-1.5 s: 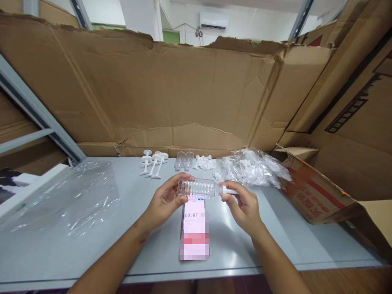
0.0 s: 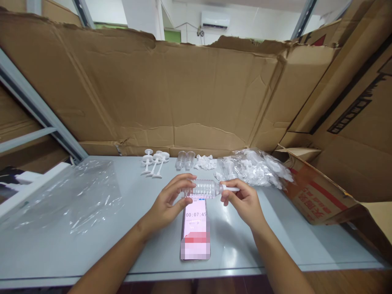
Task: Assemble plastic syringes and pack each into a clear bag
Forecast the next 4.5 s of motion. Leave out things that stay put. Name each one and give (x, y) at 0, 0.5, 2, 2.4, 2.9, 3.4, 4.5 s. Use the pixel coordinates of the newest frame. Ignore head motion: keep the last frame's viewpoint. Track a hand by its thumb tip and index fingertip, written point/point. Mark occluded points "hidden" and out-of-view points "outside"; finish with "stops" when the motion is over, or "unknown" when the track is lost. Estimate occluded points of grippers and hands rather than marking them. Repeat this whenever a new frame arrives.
clear syringe barrel with white nozzle: (203, 189) (214, 201) (213, 200) (213, 202) stops
left hand: (189, 199)/(195, 188) (199, 195)/(205, 191) (201, 207)/(209, 195) (206, 221)/(214, 203) (205, 216)/(212, 197) (203, 219)/(214, 206) (201, 212)/(212, 208)
right hand: (223, 190)/(222, 188) (236, 204)/(236, 204) (233, 186)/(236, 202) (230, 183)/(231, 198) (229, 185)/(230, 199) (226, 183)/(225, 197) (226, 184)/(228, 198)

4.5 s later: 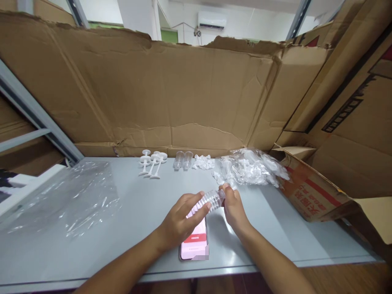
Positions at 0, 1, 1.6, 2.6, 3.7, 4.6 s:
clear syringe barrel with white nozzle: (209, 203) (208, 204) (204, 198) (206, 196) (202, 195) (205, 202)
left hand: (199, 212)/(210, 207) (200, 198)/(209, 197) (202, 204)/(204, 192) (203, 205)/(204, 191) (200, 198)/(203, 187) (202, 212)/(208, 196)

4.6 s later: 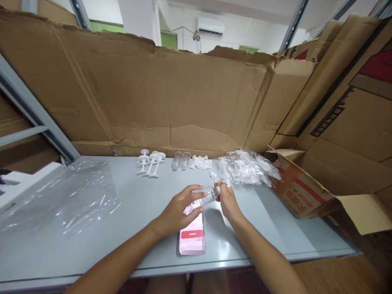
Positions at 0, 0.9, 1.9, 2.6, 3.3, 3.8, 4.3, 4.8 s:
clear syringe barrel with white nozzle: (203, 199) (202, 197) (188, 176) (203, 185) (205, 186) (199, 202) (213, 183) (213, 183)
left hand: (200, 208)/(206, 193) (203, 200)/(205, 190) (189, 185)/(188, 170) (185, 183)/(190, 179) (188, 189)/(189, 182) (185, 185)/(189, 185) (136, 191)/(137, 184) (111, 216)/(107, 204)
right hand: (219, 182)/(219, 191) (217, 183)/(222, 196) (213, 183)/(210, 192) (200, 195)/(204, 180) (209, 193)/(212, 179) (202, 213)/(196, 196) (208, 190)/(210, 177) (210, 186)/(209, 178)

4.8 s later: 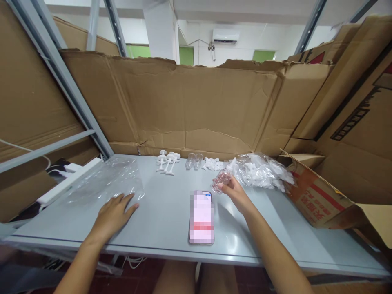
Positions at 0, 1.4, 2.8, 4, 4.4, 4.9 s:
clear syringe barrel with white nozzle: (222, 181) (229, 176) (229, 187) (218, 185) stops
white syringe plunger: (173, 163) (204, 166) (208, 184) (200, 187) stops
left hand: (136, 203)/(133, 194) (191, 175)/(194, 175) (204, 187)/(207, 180) (202, 197)/(200, 184) (201, 194)/(200, 181) (200, 194)/(199, 183)
right hand: (220, 183)/(219, 176) (231, 178)/(229, 166) (236, 194)/(223, 176) (217, 189)/(221, 177) stops

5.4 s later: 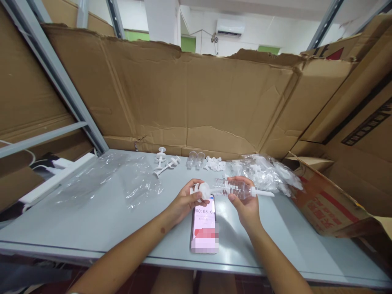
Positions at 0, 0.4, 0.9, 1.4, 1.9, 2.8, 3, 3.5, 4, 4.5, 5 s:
clear syringe barrel with white nozzle: (236, 190) (233, 190) (228, 192) (225, 193) (221, 191) (217, 185) (216, 184) (227, 171) (219, 173) (215, 176) (209, 179)
white syringe plunger: (206, 190) (205, 191) (207, 194) (205, 194) (205, 194) (208, 191) (209, 190) (225, 191) (225, 191) (224, 191) (220, 193)
left hand: (202, 192)/(203, 184) (200, 189)/(201, 185) (208, 205)/(208, 186) (208, 204)/(208, 186) (207, 202)/(207, 184) (208, 193)/(206, 178) (209, 193)/(205, 177) (183, 190)/(185, 181) (130, 205)/(127, 204) (136, 197)/(133, 191) (129, 196)/(131, 194)
right hand: (230, 193)/(237, 179) (228, 194)/(234, 180) (226, 196)/(230, 183) (224, 199)/(228, 185) (218, 196)/(223, 184) (214, 197)/(213, 181) (215, 194)/(214, 178) (225, 186)/(227, 177) (220, 188)/(224, 177) (217, 191)/(221, 179) (215, 195)/(217, 181)

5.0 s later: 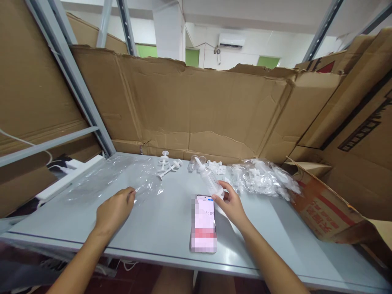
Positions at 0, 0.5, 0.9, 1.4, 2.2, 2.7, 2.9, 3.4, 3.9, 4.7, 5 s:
clear syringe barrel with white nozzle: (209, 180) (208, 181) (209, 183) (210, 180) (233, 166) (241, 165) (237, 167) (228, 191) (229, 187) (239, 210) (239, 222)
white syringe plunger: (219, 194) (219, 194) (220, 194) (221, 193) (238, 183) (242, 187) (241, 187) (246, 191) (248, 186) (237, 186) (231, 199)
clear plastic bag: (145, 183) (149, 187) (146, 184) (130, 182) (186, 204) (192, 220) (191, 222) (180, 236) (176, 238) (179, 240) (182, 241)
left hand: (134, 195)/(135, 194) (134, 201)/(138, 197) (140, 202)/(141, 200) (110, 185)/(115, 186) (181, 165)/(190, 163) (192, 173)/(196, 172) (194, 177)/(197, 175) (201, 186)/(203, 186) (202, 185)/(206, 187) (205, 188)/(209, 186) (204, 190)/(209, 187)
right hand: (214, 195)/(216, 183) (214, 196)/(217, 184) (214, 196)/(216, 185) (216, 195)/(220, 183) (238, 179)/(242, 175) (247, 174)/(244, 178) (245, 175)/(243, 177) (242, 191)/(241, 184) (245, 190)/(248, 176) (242, 178)/(243, 176) (224, 187)/(228, 174)

